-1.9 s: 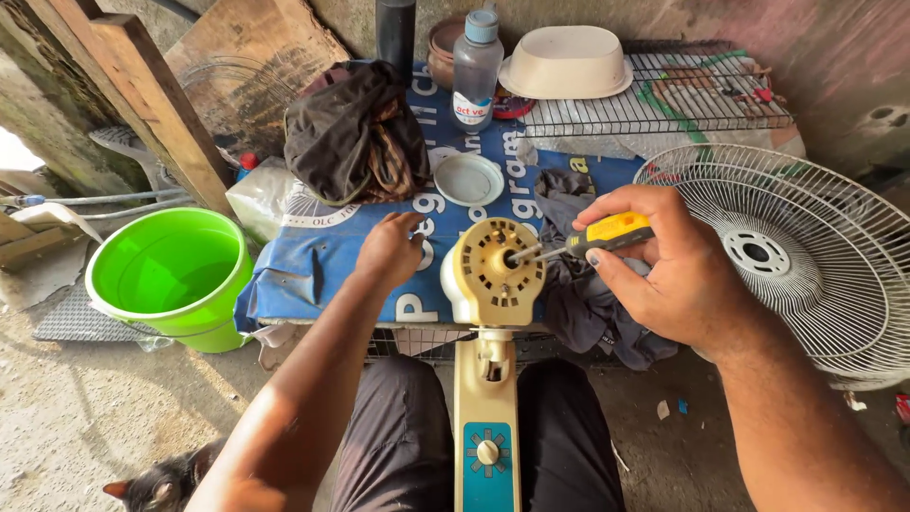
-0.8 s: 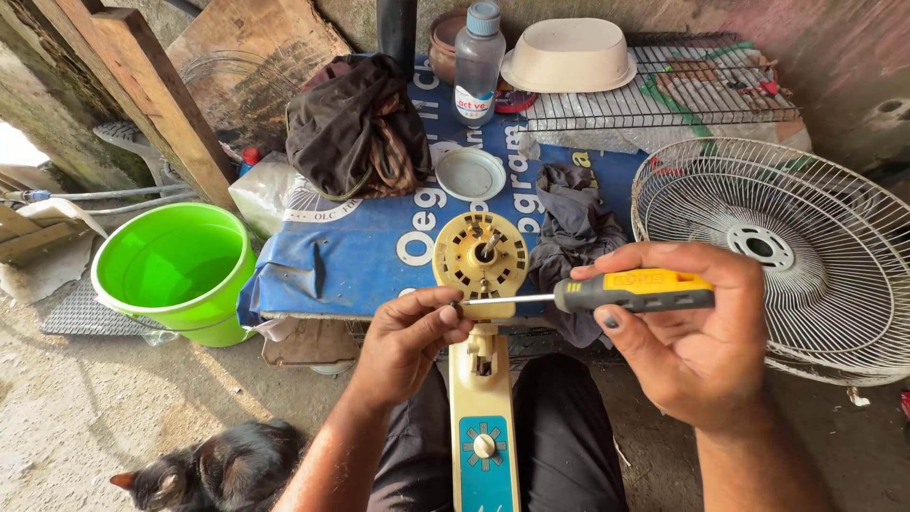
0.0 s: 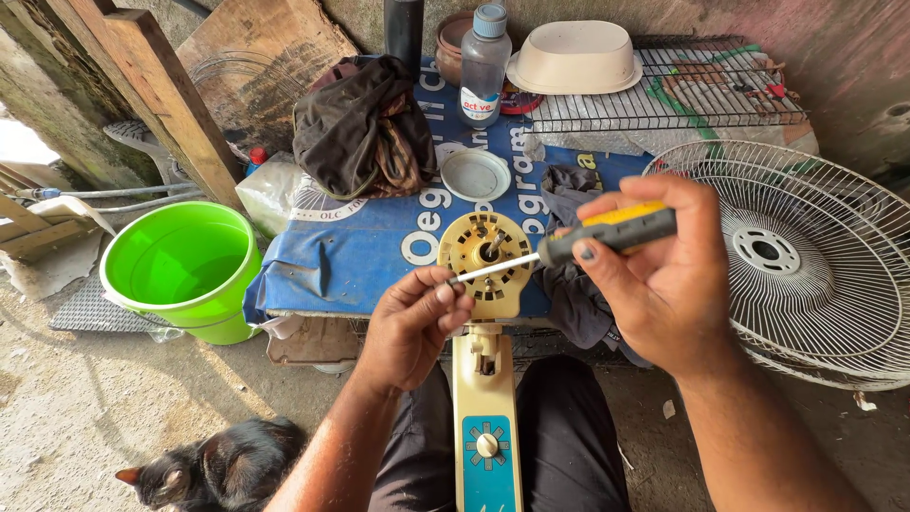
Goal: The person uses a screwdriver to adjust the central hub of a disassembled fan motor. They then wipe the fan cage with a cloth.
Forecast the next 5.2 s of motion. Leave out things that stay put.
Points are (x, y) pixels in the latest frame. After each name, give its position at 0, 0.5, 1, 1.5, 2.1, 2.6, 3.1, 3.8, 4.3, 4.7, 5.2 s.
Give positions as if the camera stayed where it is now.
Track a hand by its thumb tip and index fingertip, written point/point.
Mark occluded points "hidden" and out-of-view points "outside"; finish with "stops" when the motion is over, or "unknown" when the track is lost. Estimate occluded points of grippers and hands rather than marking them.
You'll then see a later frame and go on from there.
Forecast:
yellow and black screwdriver: (586, 238) (523, 131) (521, 125) (526, 138) (498, 180) (491, 194) (483, 208) (484, 201) (486, 195) (494, 190) (493, 200)
small screw: (452, 280) (446, 231) (450, 227) (462, 234) (462, 248) (464, 251) (462, 251) hidden hidden hidden hidden
left hand: (443, 289)/(449, 277) (442, 237)/(449, 225) (454, 244)/(457, 231) (458, 246)/(461, 231) (457, 262)/(459, 245) (460, 268)/(467, 246) (455, 262)/(463, 244) (452, 262)/(465, 247) (455, 267)/(467, 243) (497, 293)/(458, 216) (499, 292)/(458, 217)
right hand: (585, 252)/(626, 189) (515, 152)/(518, 64) (512, 147)/(508, 56) (514, 163)/(509, 83) (479, 210)/(478, 142) (473, 225)/(467, 162) (466, 234)/(451, 170) (471, 225)/(456, 164) (460, 222)/(464, 160) (465, 216)/(472, 153) (473, 225)/(475, 162)

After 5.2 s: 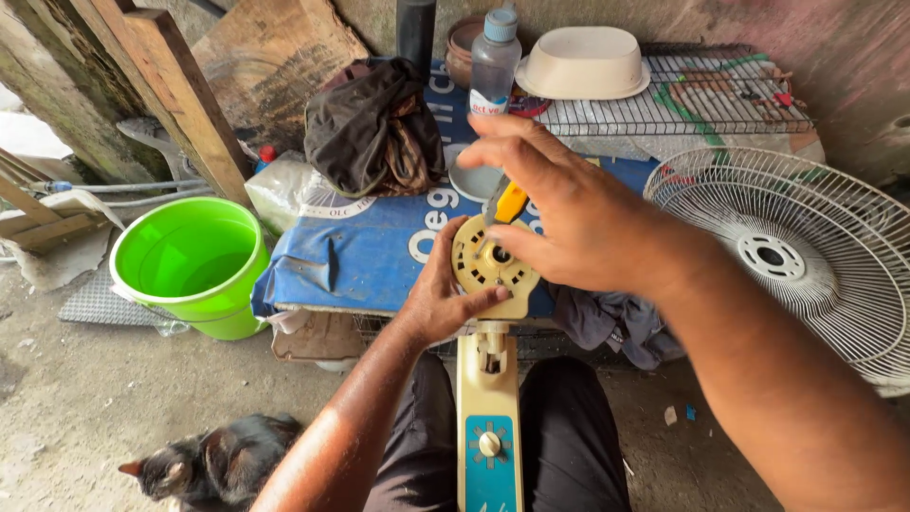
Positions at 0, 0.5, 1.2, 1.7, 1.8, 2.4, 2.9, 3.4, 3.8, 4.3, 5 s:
yellow and black screwdriver: (506, 201) (499, 205) (512, 199) (507, 214) (517, 199) (519, 197) (509, 211) (518, 202) (541, 193) (607, 210) (599, 226)
right hand: (485, 225)/(489, 163) (482, 225)/(481, 169) (493, 220)/(500, 160) (485, 228)/(489, 180) (485, 221)/(497, 167) (498, 223)/(495, 162) (498, 237)/(486, 181) (506, 232)/(506, 172) (532, 216)/(535, 157) (593, 230)/(606, 175) (588, 248)/(594, 194)

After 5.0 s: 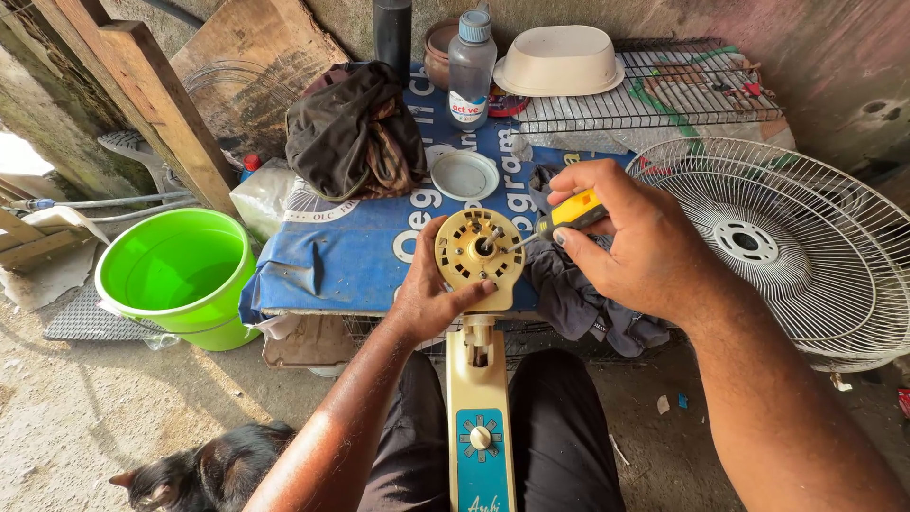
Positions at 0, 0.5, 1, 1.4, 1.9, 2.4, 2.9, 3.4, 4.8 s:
yellow and black screwdriver: (569, 215) (558, 220) (561, 210) (564, 200) (561, 215) (568, 212) (571, 218) (586, 252) (549, 249)
right hand: (560, 236)/(562, 184) (549, 243)/(546, 197) (547, 237)/(546, 166) (537, 217)/(557, 172) (552, 241)/(550, 187) (548, 232)/(571, 188) (557, 240)/(570, 185) (570, 259)/(589, 212) (517, 261)/(548, 210)

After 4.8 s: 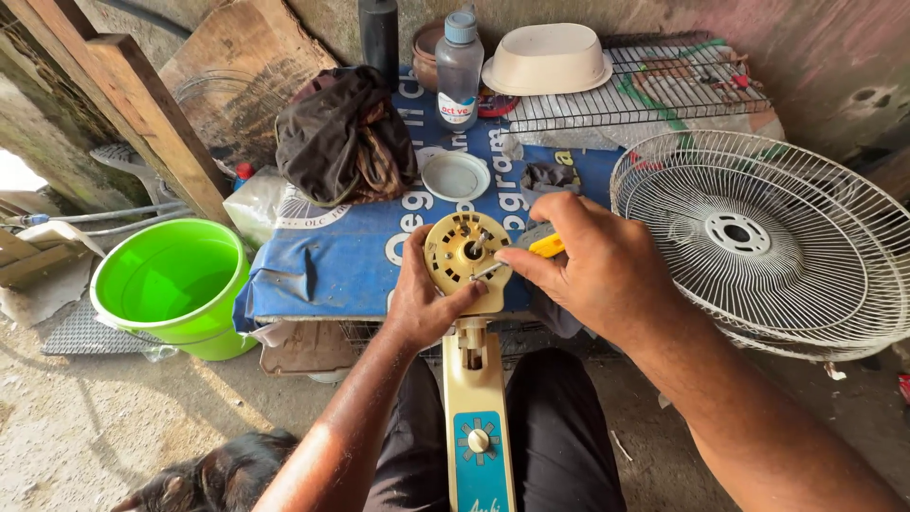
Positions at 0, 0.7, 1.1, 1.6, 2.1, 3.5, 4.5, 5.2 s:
yellow and black screwdriver: (536, 245) (527, 252) (521, 251) (524, 260) (582, 239) hidden hidden hidden
grey cloth: (552, 192) (552, 192) (552, 192) (552, 192) (552, 192) (498, 258) (516, 221) (521, 295)
left hand: (480, 284)/(432, 226) (479, 286)/(431, 228) (481, 287)/(432, 226) (481, 288)/(433, 227) (481, 285)/(433, 225) (484, 296)/(431, 242) (475, 292)/(432, 234) (449, 288)/(401, 248)
right hand: (505, 258)/(533, 206) (492, 267)/(508, 214) (508, 274)/(506, 212) (508, 279)/(511, 221) (561, 255)/(579, 203) (461, 230)/(455, 202) (522, 202)/(513, 184) (523, 305)/(514, 285)

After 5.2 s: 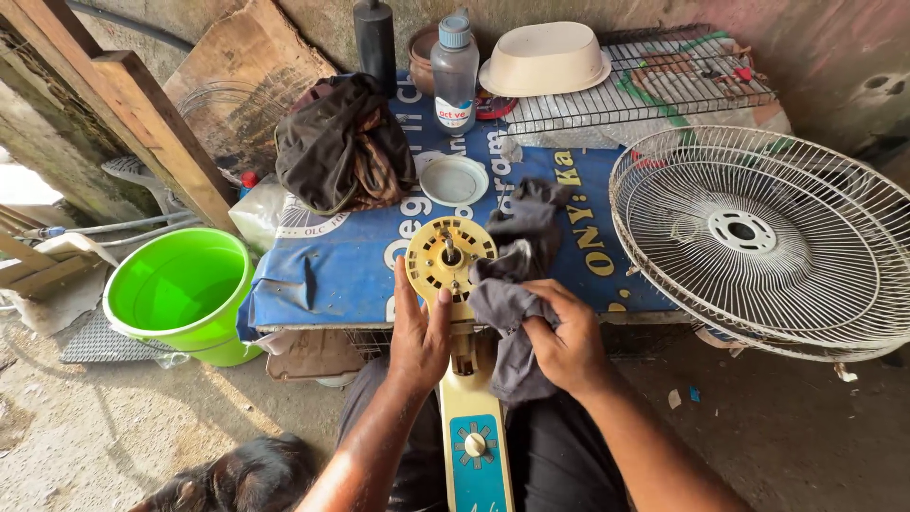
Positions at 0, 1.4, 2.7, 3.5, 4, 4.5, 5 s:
yellow and black screwdriver: hidden (503, 227) (503, 227) (503, 227) (503, 227) (503, 227) (456, 172)
cream fan motor with stand: (461, 346) (465, 353) (328, 210) (352, 217) (356, 214) (363, 203) (363, 203)
grey cloth: (516, 299) (578, 258) (570, 266) (576, 257) (578, 257) (583, 225) (584, 226)
left hand: (446, 293)/(398, 254) (476, 390)/(432, 361) (358, 210)/(324, 182) (372, 249)/(376, 211) (370, 258)/(370, 190) (477, 218)/(463, 189) (510, 217)/(499, 198)
right hand: (520, 308)/(510, 288) (572, 196)/(595, 150) (509, 278)/(526, 244) (514, 280)/(527, 247) (539, 255)/(546, 233) (585, 210)/(611, 178) (586, 210)/(598, 175)

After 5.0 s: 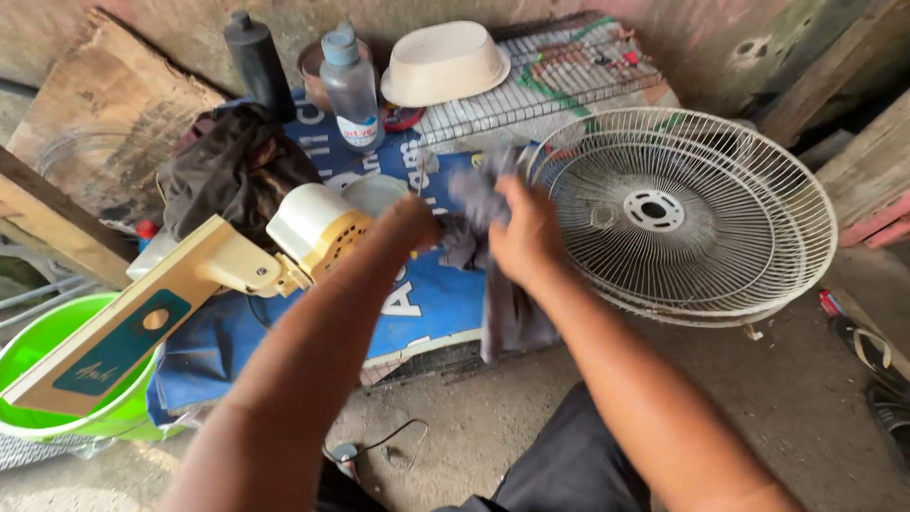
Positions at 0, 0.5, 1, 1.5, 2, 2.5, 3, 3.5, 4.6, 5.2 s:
yellow and black screwdriver: (358, 206) (296, 158) (292, 266) (288, 263) (260, 231) (276, 246) (306, 282) (323, 331) (288, 314) (288, 314)
cream fan motor with stand: (245, 266) (245, 266) (235, 237) (233, 236) (228, 227) (234, 245) (244, 261) (256, 269) stops
grey cloth: (495, 242) (492, 195) (471, 188) (471, 188) (419, 231) (358, 365) (460, 242) (469, 311) (633, 372) (777, 352)
small round pale dish: (377, 196) (377, 196) (368, 185) (373, 155) (354, 173) stops
left hand: (431, 236)/(417, 218) (335, 190)/(293, 173) (320, 282)/(278, 253) (310, 277)/(280, 245) (292, 237)/(262, 214) (303, 256)/(275, 233) (321, 289)/(294, 258) (337, 336)/(316, 327) (577, 399)/(587, 388) (533, 187)/(522, 175)
right hand: (499, 221)/(502, 185) (463, 145)/(483, 109) (399, 206)/(401, 205) (413, 183)/(417, 152) (372, 280)/(381, 247) (377, 415)/(367, 391) (446, 244)/(464, 216) (471, 347)/(480, 320) (670, 368)/(682, 336) (866, 314)/(855, 296)

